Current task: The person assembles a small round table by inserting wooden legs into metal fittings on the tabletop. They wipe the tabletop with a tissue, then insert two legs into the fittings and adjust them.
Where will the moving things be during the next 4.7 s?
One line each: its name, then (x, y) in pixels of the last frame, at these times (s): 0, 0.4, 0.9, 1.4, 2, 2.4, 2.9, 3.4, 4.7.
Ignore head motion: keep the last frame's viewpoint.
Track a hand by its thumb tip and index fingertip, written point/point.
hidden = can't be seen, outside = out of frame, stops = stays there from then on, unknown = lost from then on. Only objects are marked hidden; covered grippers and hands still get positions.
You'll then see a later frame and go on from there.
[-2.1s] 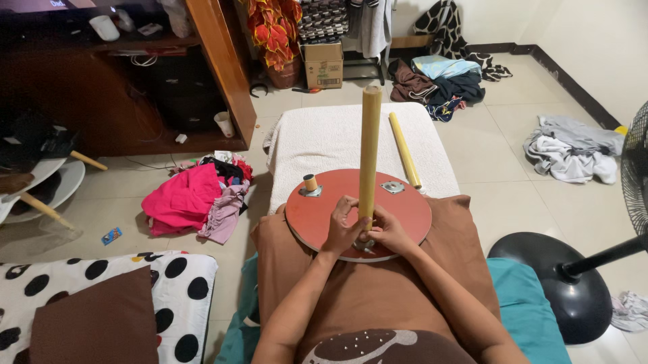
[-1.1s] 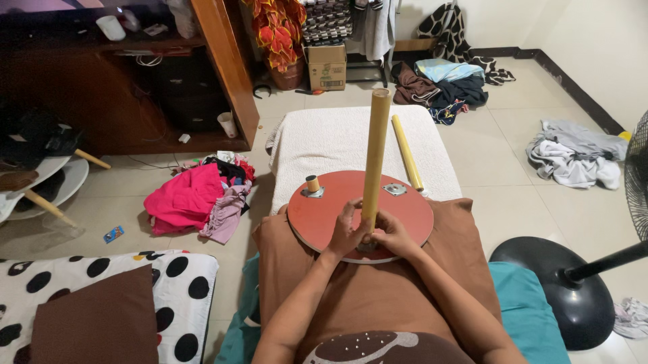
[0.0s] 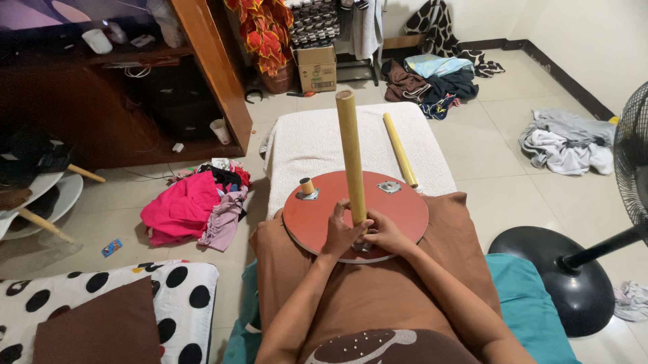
long wooden leg: (352, 162) (352, 163) (353, 164) (363, 166) (369, 149) (398, 123) (435, 122) (430, 133) (409, 143)
left hand: (372, 221)/(356, 202) (362, 218)/(363, 206) (372, 222)/(355, 200) (367, 220)/(361, 203) (373, 221)/(365, 198) (374, 239)/(372, 226) (375, 237)/(373, 219) stops
right hand: (359, 236)/(355, 218) (363, 235)/(357, 214) (358, 236)/(354, 221) (364, 238)/(355, 215) (369, 225)/(364, 209) (391, 200)/(392, 188) (422, 169)/(430, 163) (424, 169)/(436, 164) (415, 177)/(426, 162)

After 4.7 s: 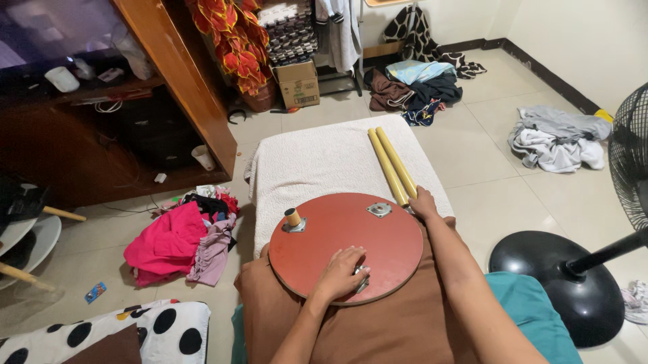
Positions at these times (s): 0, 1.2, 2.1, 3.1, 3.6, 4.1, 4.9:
left hand: (367, 271)/(364, 252) (369, 269)/(366, 250) (310, 249)/(302, 242) (323, 254)/(316, 237) (329, 257)/(322, 239) (316, 252)/(303, 236) (304, 249)/(294, 240)
right hand: (407, 196)/(416, 179) (387, 188)/(398, 169) (299, 236)/(296, 228) (333, 289)/(326, 274) (348, 283)/(345, 275) (341, 285)/(335, 277) (285, 224)/(290, 205)

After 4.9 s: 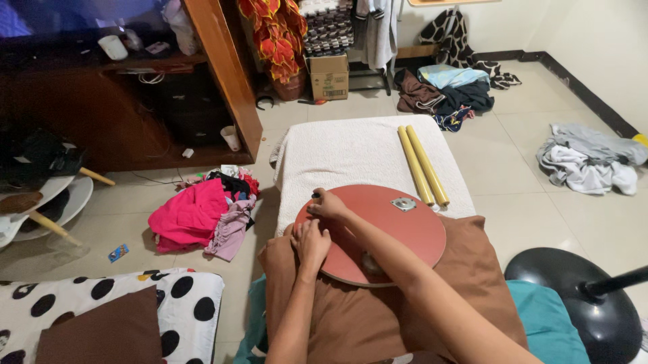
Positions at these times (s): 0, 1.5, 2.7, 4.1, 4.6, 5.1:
round red tabletop: (370, 235) (348, 245) stops
short wooden leg with black cap: (318, 197) (316, 254) stops
left hand: (325, 232)/(316, 222) (304, 228)/(298, 219) stops
right hand: (308, 207)/(314, 190) (309, 265)/(316, 248) (333, 267)/(315, 266) (315, 258)/(308, 254) (333, 259)/(313, 259) (333, 260)/(311, 255)

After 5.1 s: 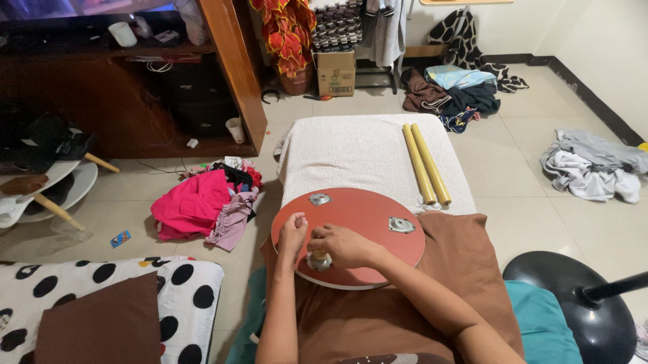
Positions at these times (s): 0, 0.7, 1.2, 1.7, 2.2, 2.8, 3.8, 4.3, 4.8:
short wooden leg with black cap: (318, 253) (319, 253) (318, 251) (318, 247) (318, 248) (319, 250) (317, 246) (318, 247) (339, 231)
right hand: (333, 255)/(312, 250) (330, 257)/(316, 257) (321, 254)/(315, 251) (314, 254)/(313, 239) (314, 256)/(306, 241) (329, 258)/(317, 259) (315, 254)/(316, 237) (329, 247)/(308, 247) (347, 236)/(333, 228)

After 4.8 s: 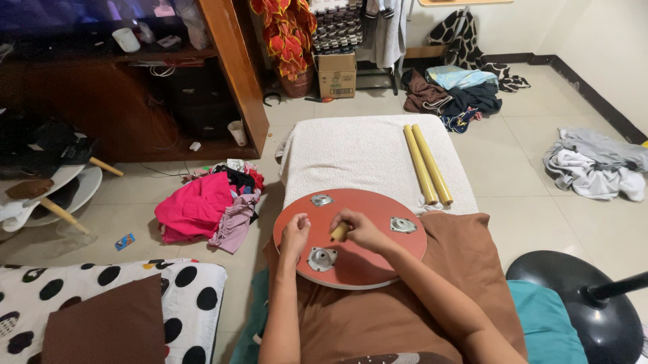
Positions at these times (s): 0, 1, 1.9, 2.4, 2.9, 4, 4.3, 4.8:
short wooden leg with black cap: (340, 232) (417, 215) (417, 193) (413, 189) stops
left hand: (308, 221)/(305, 215) (379, 257)/(378, 239) (403, 280)/(398, 255) stops
right hand: (348, 237)/(334, 229) (418, 216)/(419, 205) (415, 190)/(419, 183) (409, 191)/(410, 184) (410, 193)/(405, 185) (412, 206)/(413, 205) (412, 209)/(414, 208) (411, 212)/(418, 209)

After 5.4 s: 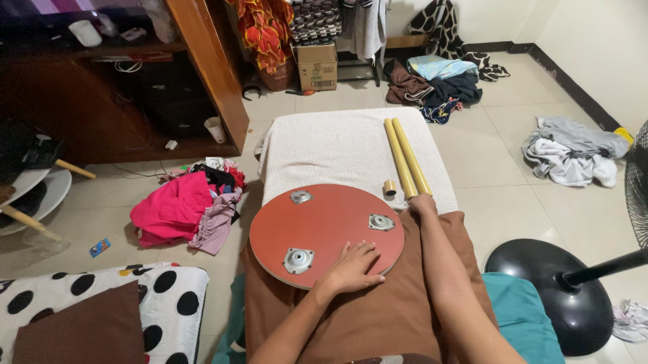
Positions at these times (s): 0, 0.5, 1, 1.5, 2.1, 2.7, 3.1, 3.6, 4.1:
white tissue: hidden hidden (320, 236) (316, 221) (320, 239) (332, 240) (311, 232) (338, 242) (337, 240)
left hand: (382, 280)/(377, 255) (382, 280)/(377, 255) (377, 268)/(374, 260) (338, 247)/(331, 220) (345, 260)/(348, 248) (357, 263)/(349, 249) (340, 243)/(328, 233) (361, 266)/(353, 261) (360, 261)/(354, 247)
right hand: (408, 201)/(414, 203) (396, 199)/(397, 199) (339, 246)/(334, 241) (345, 239)/(340, 233) (353, 239)/(355, 239) (373, 216)/(375, 215) (410, 195)/(417, 187) (424, 180)/(441, 168) (425, 183)/(429, 160)

